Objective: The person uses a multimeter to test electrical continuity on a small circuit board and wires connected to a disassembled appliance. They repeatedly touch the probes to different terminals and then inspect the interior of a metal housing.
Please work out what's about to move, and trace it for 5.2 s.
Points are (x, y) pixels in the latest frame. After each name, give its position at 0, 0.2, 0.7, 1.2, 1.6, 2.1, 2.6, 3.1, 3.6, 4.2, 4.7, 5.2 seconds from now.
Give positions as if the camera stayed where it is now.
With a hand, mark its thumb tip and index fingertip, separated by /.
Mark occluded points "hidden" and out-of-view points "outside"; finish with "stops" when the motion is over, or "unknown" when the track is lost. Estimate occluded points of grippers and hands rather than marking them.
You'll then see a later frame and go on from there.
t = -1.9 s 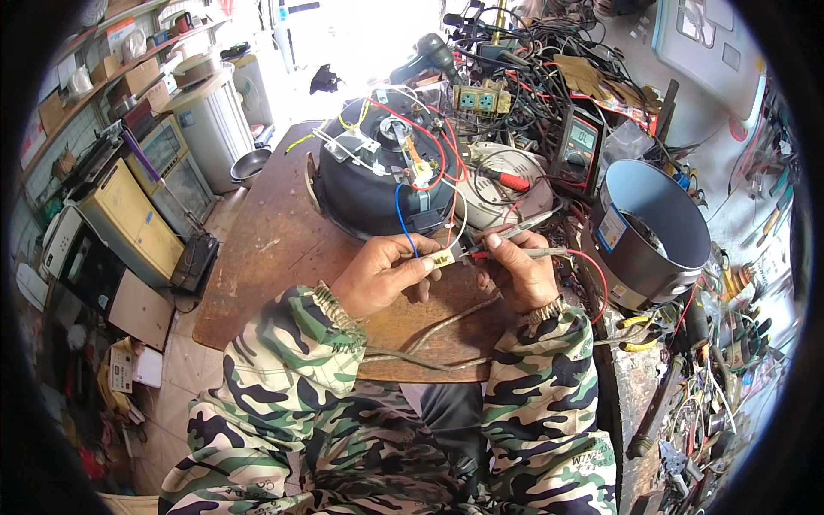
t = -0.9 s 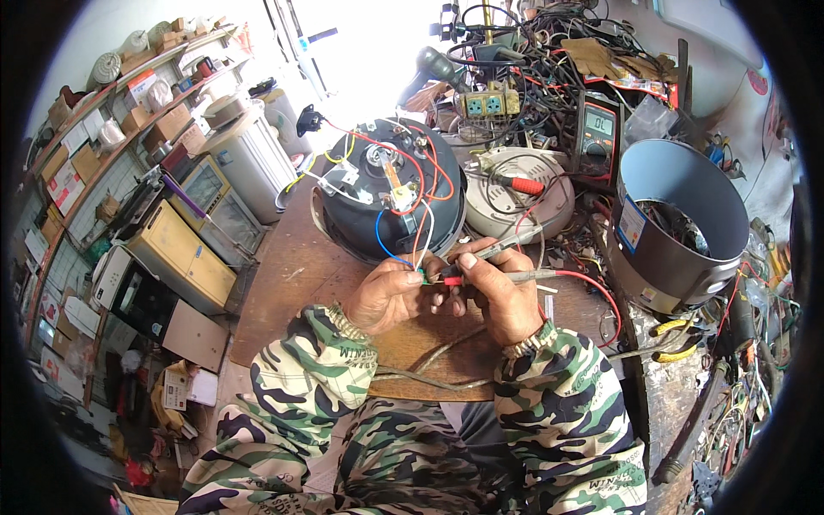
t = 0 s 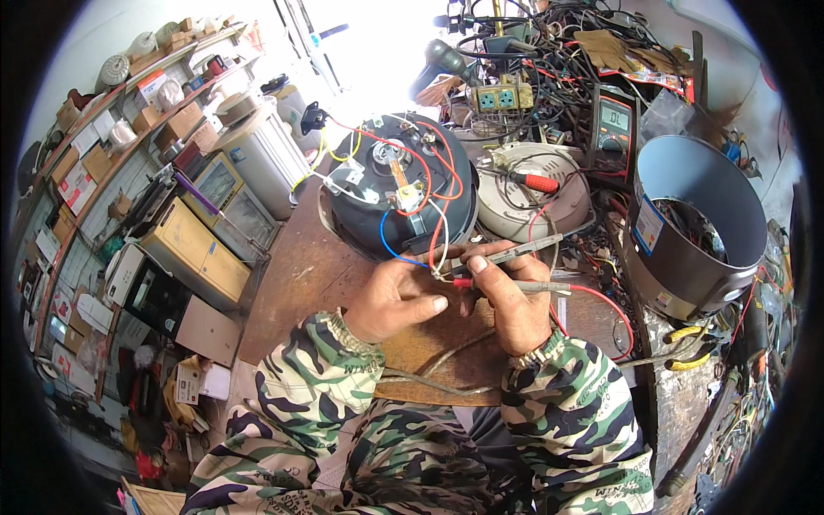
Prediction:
red-tipped multimeter probe: (507, 286) (509, 284) (521, 275) (512, 279) (506, 284) stops
left hand: (448, 303)/(467, 251) (444, 301)/(429, 258) (443, 282)/(433, 256) (441, 288)/(439, 261) (444, 289)/(440, 262) (447, 290)/(442, 261) (447, 290)/(443, 263) (440, 293)/(436, 269) (440, 294)/(436, 270) (448, 292)/(444, 265) (442, 292)/(440, 267) (441, 293)/(437, 267)
right hand: (477, 260)/(464, 262) (479, 258)/(468, 261) (497, 246)/(484, 251) (484, 255)/(471, 256) (482, 256)/(469, 262) (481, 258)/(468, 260) (479, 260)/(469, 265) (474, 263)/(462, 268) (475, 262)/(462, 268) (480, 262)/(469, 261) (476, 263)/(465, 263) (475, 262)/(463, 267)

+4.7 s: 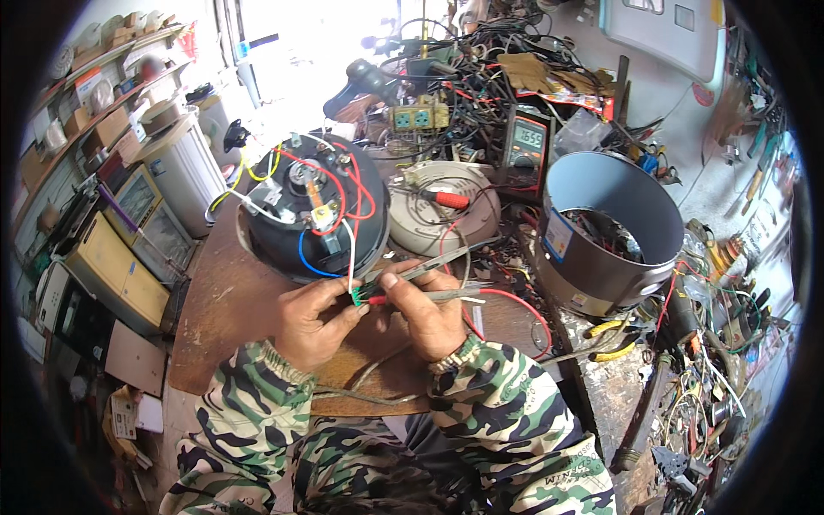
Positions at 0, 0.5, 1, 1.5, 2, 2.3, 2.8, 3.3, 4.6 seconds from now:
red-tipped multimeter probe: (420, 296) (418, 296) (418, 297) (421, 296) (433, 287) (437, 281) (441, 281) (425, 288) (398, 293)
black-tipped multimeter probe: (417, 270) (419, 270) (419, 269) (416, 271) (424, 264) (428, 264) (435, 267) (428, 278) (411, 292)
right hand: (391, 278)/(380, 279) (390, 278)/(378, 283) (390, 277)/(378, 283) (394, 273)/(383, 278) (410, 267)/(399, 263) (407, 258)/(408, 269) (407, 267)/(411, 259) (417, 261)/(392, 269) (388, 310)/(392, 292)

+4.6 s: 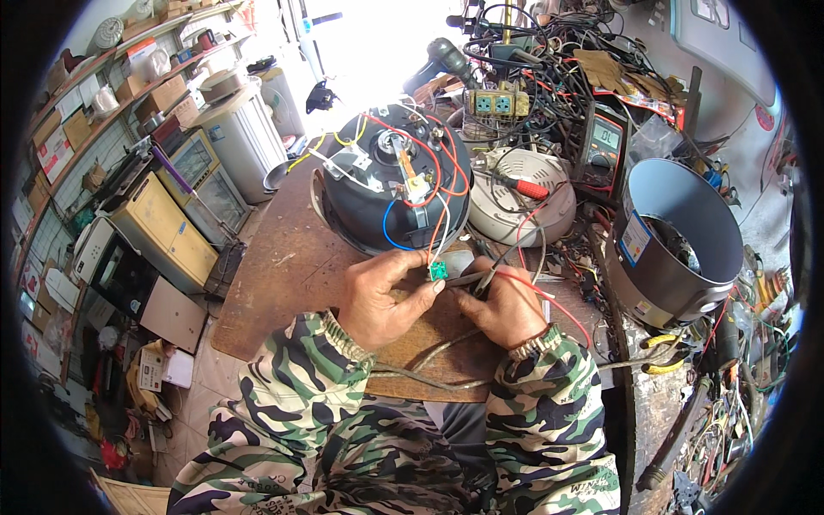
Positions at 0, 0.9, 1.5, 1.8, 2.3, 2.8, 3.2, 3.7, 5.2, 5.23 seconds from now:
red-tipped multimeter probe: (472, 277) (493, 264) (484, 268) (489, 273) (496, 265) (505, 257) (509, 250) (503, 254) stops
black-tipped multimeter probe: (485, 278) (502, 269) (493, 273) (499, 278) (505, 274) stops
right hand: (460, 294)/(466, 276) (471, 260)/(486, 266) (472, 276)/(481, 271) (475, 285)/(476, 278) (474, 275)/(474, 275) (489, 260)/(478, 251) (501, 250)/(484, 248) (486, 259)/(471, 255) stops

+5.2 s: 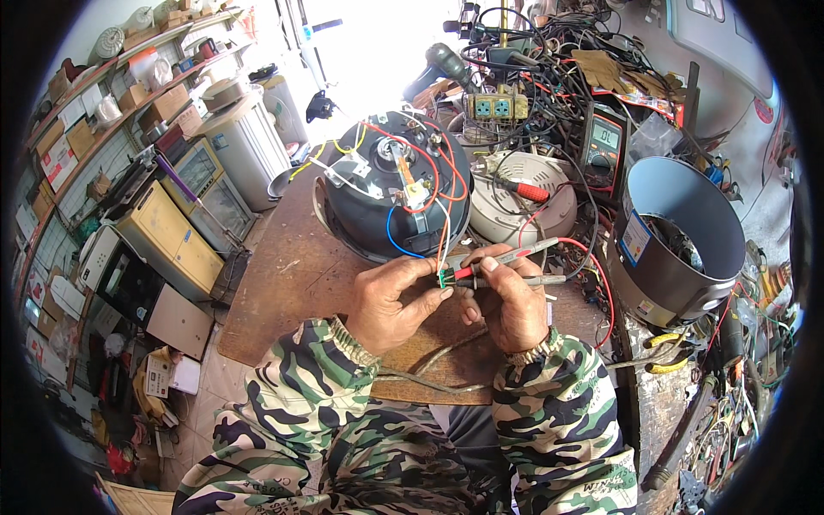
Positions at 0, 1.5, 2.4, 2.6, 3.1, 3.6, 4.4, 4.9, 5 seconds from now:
right hand: (490, 261)/(472, 261) (481, 263)/(465, 260) (493, 256)/(477, 259) (489, 257)/(472, 258) (477, 267)/(463, 260) (486, 260)/(470, 261) (484, 262)/(468, 261) (475, 265)/(460, 266) (474, 266)/(459, 266)

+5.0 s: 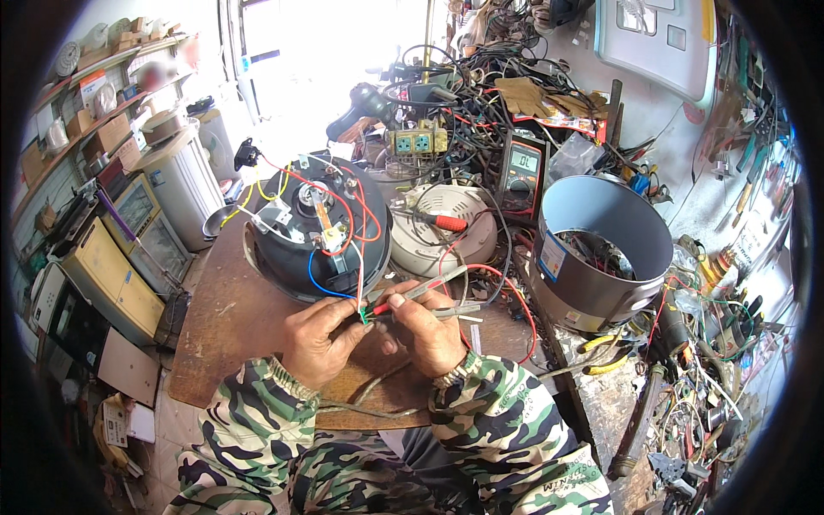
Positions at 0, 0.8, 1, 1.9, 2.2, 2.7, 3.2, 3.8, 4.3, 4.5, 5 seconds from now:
red-tipped multimeter probe: (417, 291) (423, 290) (422, 289) (426, 287) (423, 288) (422, 289) (429, 285) (435, 283) (438, 285) (436, 289) (427, 292)
black-tipped multimeter probe: (427, 314) (433, 311) (433, 312) (437, 310) (435, 311) (432, 311) (438, 308) (445, 306) (449, 307) (447, 312) (437, 316)
left hand: (365, 327)/(359, 302) (368, 321)/(365, 296) (367, 321)/(365, 296) (369, 323)/(363, 298) (371, 325)/(365, 299) (370, 325)/(363, 299) (370, 326)/(363, 300) (344, 311)/(341, 304) (366, 315)/(368, 306) (366, 315)/(367, 311) (364, 317)/(365, 312)
right hand: (397, 299)/(383, 300) (404, 295)/(388, 295) (404, 295)/(389, 297) (407, 293)/(391, 295) (405, 293)/(391, 296) (403, 295)/(390, 296) (408, 290)/(394, 294) (419, 284)/(404, 288) (422, 288)/(408, 291) (417, 293)/(403, 295) (403, 297)/(392, 297)

